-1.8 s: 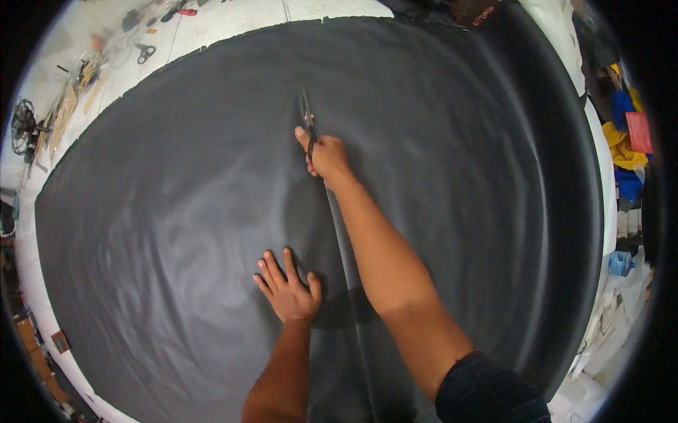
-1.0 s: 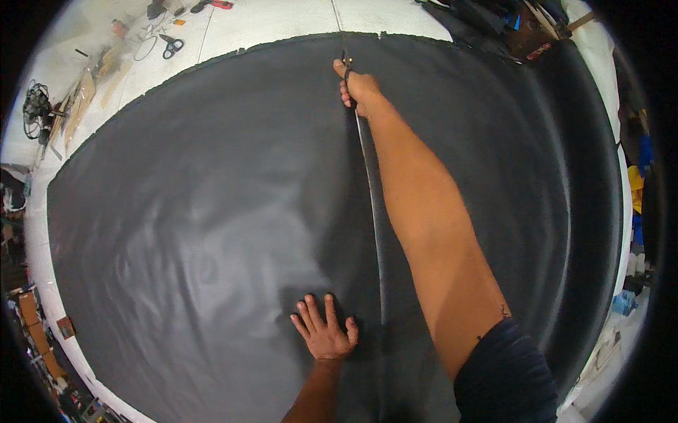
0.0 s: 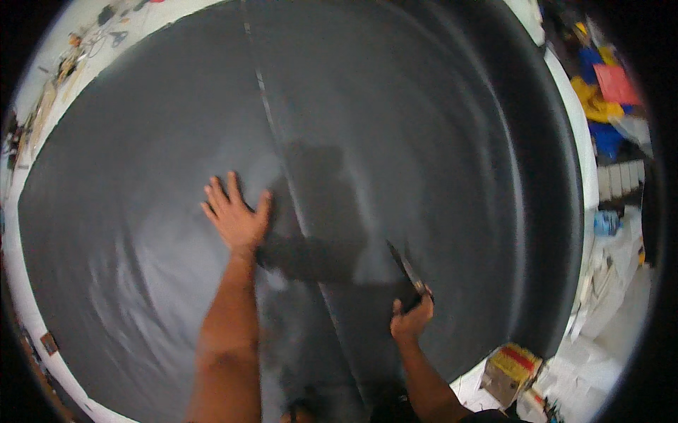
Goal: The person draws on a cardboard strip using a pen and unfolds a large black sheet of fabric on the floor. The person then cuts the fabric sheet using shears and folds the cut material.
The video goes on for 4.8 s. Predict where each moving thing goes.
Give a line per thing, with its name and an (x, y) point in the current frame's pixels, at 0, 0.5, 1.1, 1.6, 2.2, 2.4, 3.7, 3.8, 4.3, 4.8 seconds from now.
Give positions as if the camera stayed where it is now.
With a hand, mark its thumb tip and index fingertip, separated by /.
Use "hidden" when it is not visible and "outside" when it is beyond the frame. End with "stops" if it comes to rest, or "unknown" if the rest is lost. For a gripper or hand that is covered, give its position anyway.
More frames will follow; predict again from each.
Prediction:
black-handled fabric shears: (411, 277) (441, 337) (427, 404) (433, 417) outside stops
long black fabric sheet with roll: (429, 180) (429, 180) (429, 180) (429, 180) (444, 175) (462, 155) (508, 65) (438, 75) (489, 51) (474, 287)
left hand: (264, 195)/(230, 175) (304, 408)/(298, 403) outside outside outside outside outside unknown
right hand: (397, 301)/(425, 289) (417, 334)/(432, 321) (412, 403)/(418, 399) (400, 395)/(403, 385) (466, 369)/(456, 362) (525, 379)/(509, 371) unknown

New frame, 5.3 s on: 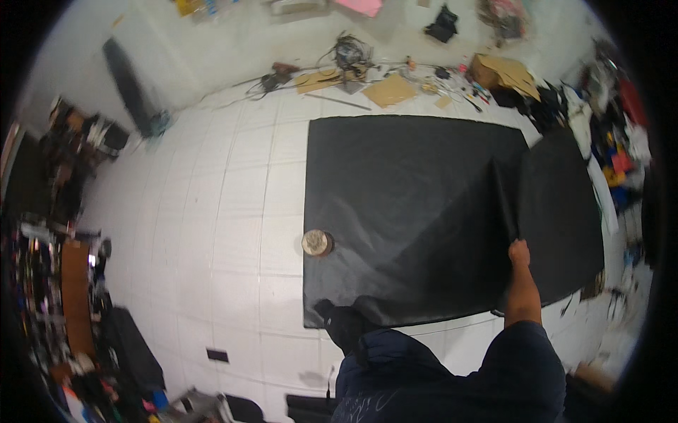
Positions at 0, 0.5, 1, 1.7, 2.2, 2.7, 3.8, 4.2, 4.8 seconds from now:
long black fabric sheet with roll: (556, 217) (471, 140) (413, 132) (388, 237) (373, 232) (343, 186) (337, 181) (353, 193) (327, 179)
left hand: (211, 414)/(211, 410) (194, 251)/(194, 248) (236, 161)/(239, 159) (343, 200)/(358, 196) (355, 204)/(358, 204) (346, 206)/(355, 200) (351, 174)/(361, 171) (358, 183)/(361, 185) (309, 161)/(318, 159)
right hand: (513, 242)/(515, 244) (433, 241)/(436, 248) (313, 246)/(315, 251) (297, 308)/(302, 307) (318, 295)/(325, 295) (317, 300)/(325, 300) (305, 309)/(313, 308) (304, 304)/(313, 302) (317, 314)/(320, 317)

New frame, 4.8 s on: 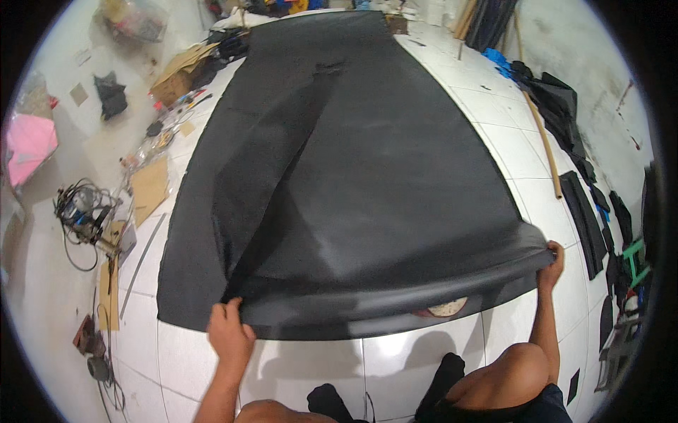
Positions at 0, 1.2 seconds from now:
long black fabric sheet with roll: (355, 164) (333, 156)
left hand: (240, 325)/(237, 301) (212, 306)/(195, 312)

